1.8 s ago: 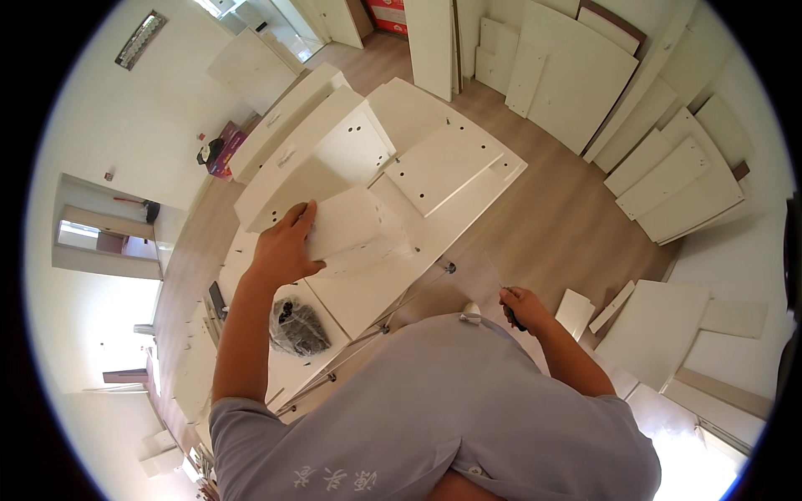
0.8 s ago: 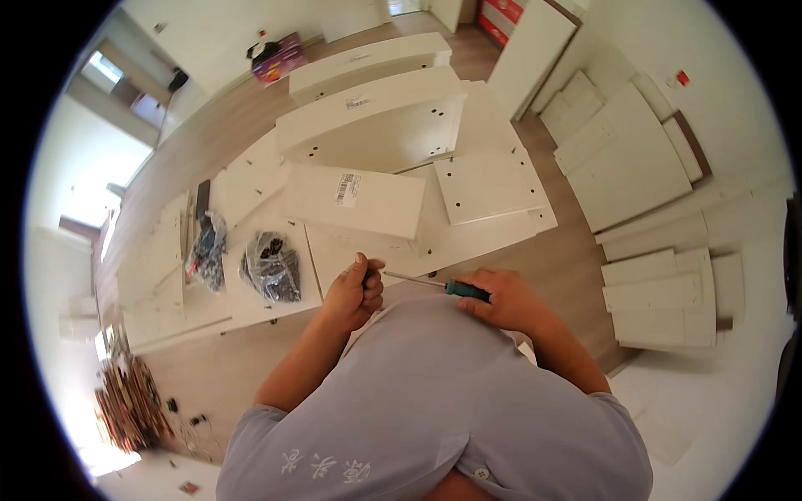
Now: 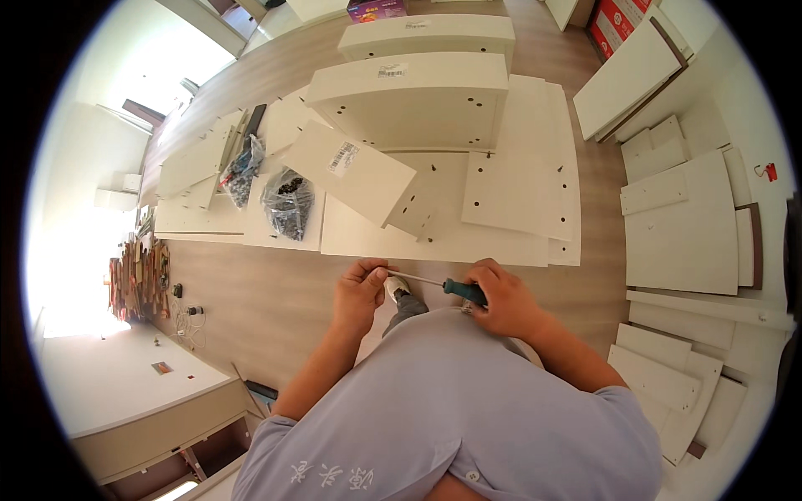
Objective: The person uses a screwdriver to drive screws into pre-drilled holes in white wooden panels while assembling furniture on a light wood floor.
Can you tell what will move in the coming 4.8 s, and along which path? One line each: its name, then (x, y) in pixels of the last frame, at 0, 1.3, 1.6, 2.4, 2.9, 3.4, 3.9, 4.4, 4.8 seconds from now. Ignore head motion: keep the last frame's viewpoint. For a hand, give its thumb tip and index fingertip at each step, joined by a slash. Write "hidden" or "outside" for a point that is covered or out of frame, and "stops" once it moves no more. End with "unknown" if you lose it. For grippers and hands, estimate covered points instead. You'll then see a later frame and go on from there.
teal-handled screwdriver: (445, 286) (460, 237) (456, 243) (470, 287) (471, 287) (480, 248) (465, 233) (469, 225) (477, 226)
left hand: (384, 267)/(385, 266) (388, 169)/(387, 152) (388, 171)/(387, 153) (376, 261)/(387, 264) (415, 259)/(420, 266) (382, 243)/(385, 237) (400, 178)/(390, 146) (401, 181)/(393, 151) (405, 176)/(395, 146)
right hand: (467, 302)/(463, 279) (497, 245)/(482, 244) (471, 274)/(473, 247) (490, 316)/(482, 286) (497, 311)/(489, 282) (497, 280)/(500, 254) (483, 260)/(486, 235) (482, 253)/(486, 228) (487, 260)/(487, 237)

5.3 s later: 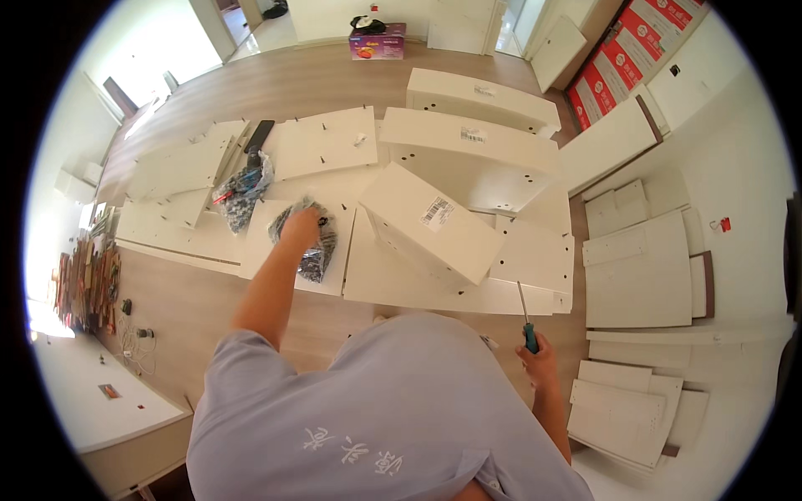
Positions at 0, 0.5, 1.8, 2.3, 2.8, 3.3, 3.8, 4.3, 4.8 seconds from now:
teal-handled screwdriver: (528, 326) (513, 345) (493, 333) (504, 337) (499, 339) (492, 307) (478, 305) stops
handful of small dark cam-lock screws: hidden hidden (437, 322) (458, 328) (460, 327) (452, 290) hidden hidden hidden
left hand: (315, 219)/(315, 219) (330, 249)/(327, 235) (432, 307)/(443, 320) (457, 314)/(470, 321) (461, 315)/(473, 321) (449, 280)/(459, 280) (396, 269)/(405, 267) (480, 213)/(472, 213) (473, 214)/(470, 212)
right hand: (517, 349)/(523, 334) (500, 368)/(511, 356) (508, 351)/(502, 331) (518, 355)/(512, 335) (513, 357)/(508, 338) (506, 326)/(505, 309) (490, 321)/(485, 314) (490, 318)/(485, 306) (483, 329)/(475, 320)

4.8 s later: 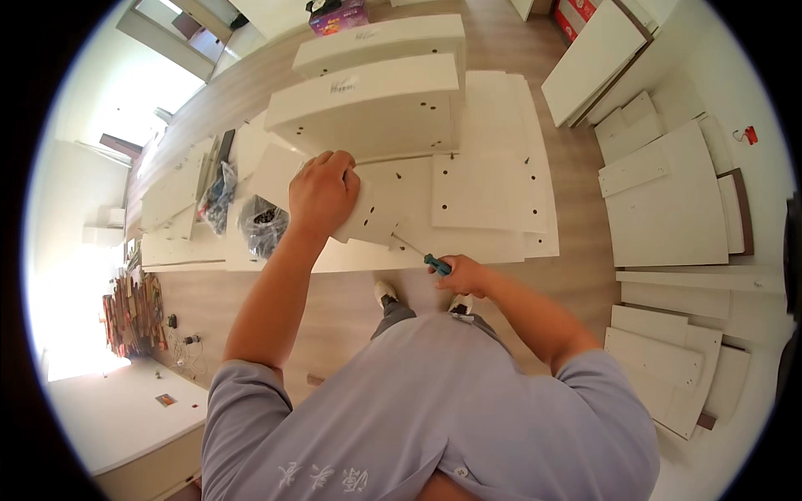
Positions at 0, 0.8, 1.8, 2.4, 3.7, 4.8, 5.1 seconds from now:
teal-handled screwdriver: (427, 258) (448, 294) (442, 250) (435, 244) (431, 250) (352, 144) (367, 125)
small white wooden drawer: (325, 199) (325, 199) (325, 199) (325, 199) (325, 199) (317, 192) (352, 183)
left hand: (347, 170)/(348, 167) (379, 277)/(377, 265) (339, 167)/(336, 162) (338, 170)/(336, 171) (339, 169)/(336, 167) (329, 233)/(334, 234) (349, 216)/(353, 223)
right hand: (436, 287)/(434, 277) (469, 322)/(460, 289) (455, 269)/(456, 254) (444, 257)/(445, 242) (435, 270)/(437, 269) (333, 167)/(346, 151) (352, 147)/(356, 142)

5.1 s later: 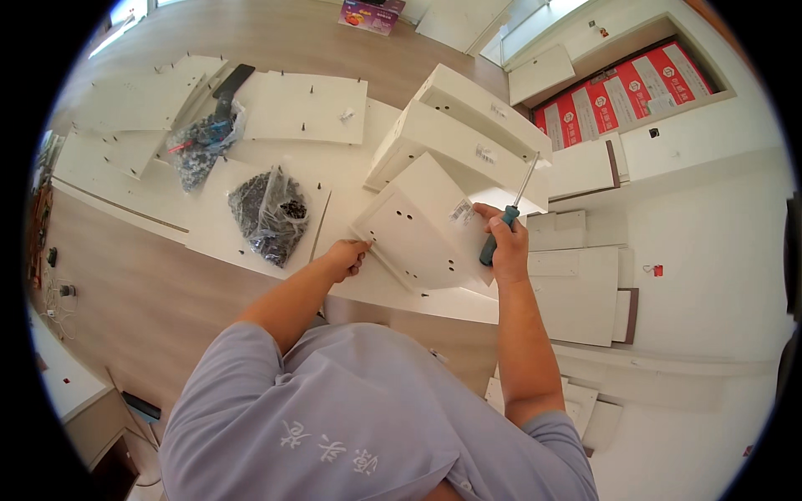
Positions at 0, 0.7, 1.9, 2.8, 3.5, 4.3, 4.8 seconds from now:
teal-handled screwdriver: (511, 210) (524, 244) (431, 325) (454, 301) (417, 208) (407, 212) (419, 218)
small white wooden drawer: (422, 225) (399, 246) (418, 254) stops
left hand: (370, 242)/(370, 250) (334, 266)/(329, 258) (339, 269)/(350, 266) (372, 277)/(379, 273) (380, 213)/(373, 206) (380, 210)/(374, 215) (384, 213)/(376, 218)
right hand: (493, 220)/(481, 209) (519, 239)/(506, 244) (442, 350)/(448, 323) (485, 319)/(499, 295) (426, 196)/(435, 161) (414, 208)/(411, 183) (419, 202)/(442, 181)

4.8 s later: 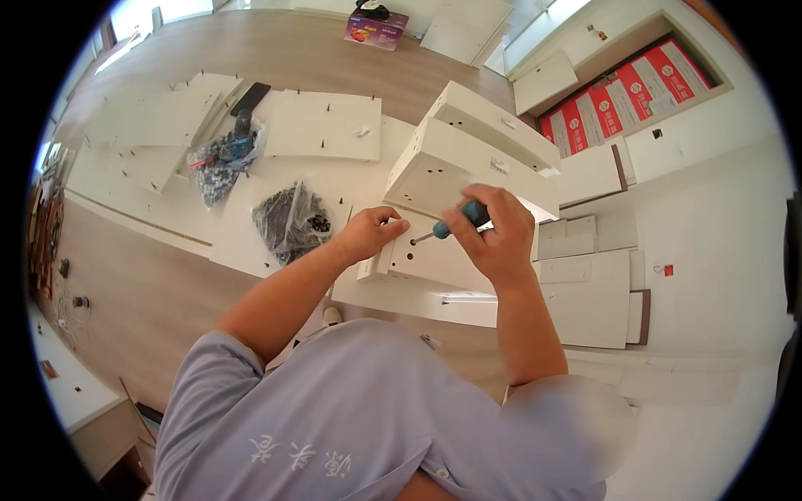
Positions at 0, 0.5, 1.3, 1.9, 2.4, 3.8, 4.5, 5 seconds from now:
teal-handled screwdriver: (444, 228) (445, 225) (442, 227) (457, 224) (469, 219) (530, 280) (567, 283) (583, 281)
handful of small dark cam-lock screws: hidden hidden hidden hidden hidden (321, 288) (476, 300) (501, 288)
left hand: (405, 225)/(398, 230) (400, 226)/(394, 232) (401, 223)/(398, 226) (394, 228)/(392, 234) (391, 225)/(392, 227) (318, 273)/(323, 269) (478, 305)/(474, 288) (502, 290)/(498, 284)
right hand: (444, 213)/(463, 194) (475, 186)/(461, 193) (449, 220)/(426, 219) (491, 209)/(478, 206) (476, 236)/(425, 235) (595, 264)/(583, 269) (618, 253)/(614, 263) (633, 261)/(627, 267)

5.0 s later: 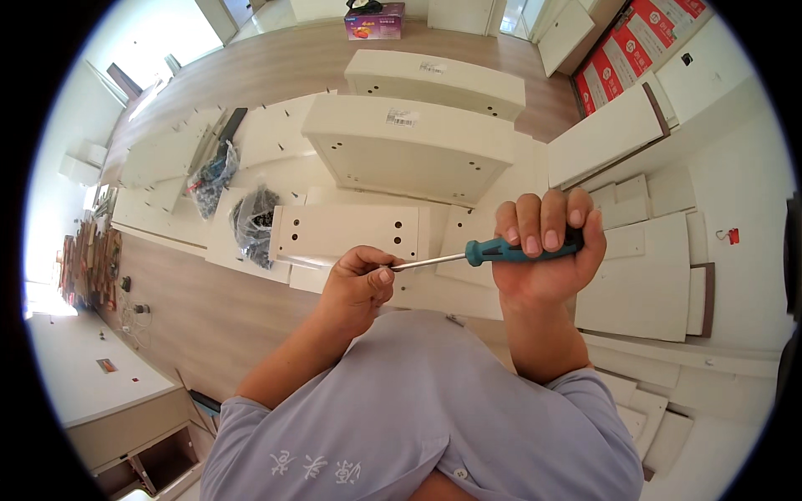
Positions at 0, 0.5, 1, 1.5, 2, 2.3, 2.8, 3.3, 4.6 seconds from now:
teal-handled screwdriver: (476, 253) (450, 221) (401, 204) (404, 199) (398, 197) (379, 187) (362, 180) (402, 187) (432, 213)
handful of small dark cam-lock screws: (386, 268) (370, 221) hidden hidden hidden hidden hidden (363, 214) (377, 220)
left hand: (385, 270)/(384, 262) (374, 223)/(374, 215) (403, 234)/(395, 228) (405, 233)/(402, 221) (390, 229)/(390, 219) (376, 212)/(374, 201) (373, 207)/(371, 197) (372, 222)/(364, 199) (393, 228)/(382, 212)
right hand: (600, 209)/(579, 222) (551, 213)/(517, 227) (380, 163)/(374, 176) (398, 157)/(391, 174) (387, 133)/(380, 136) (369, 201)/(357, 184) (343, 196)/(330, 197) (438, 132)/(431, 129) (524, 168)/(512, 166)

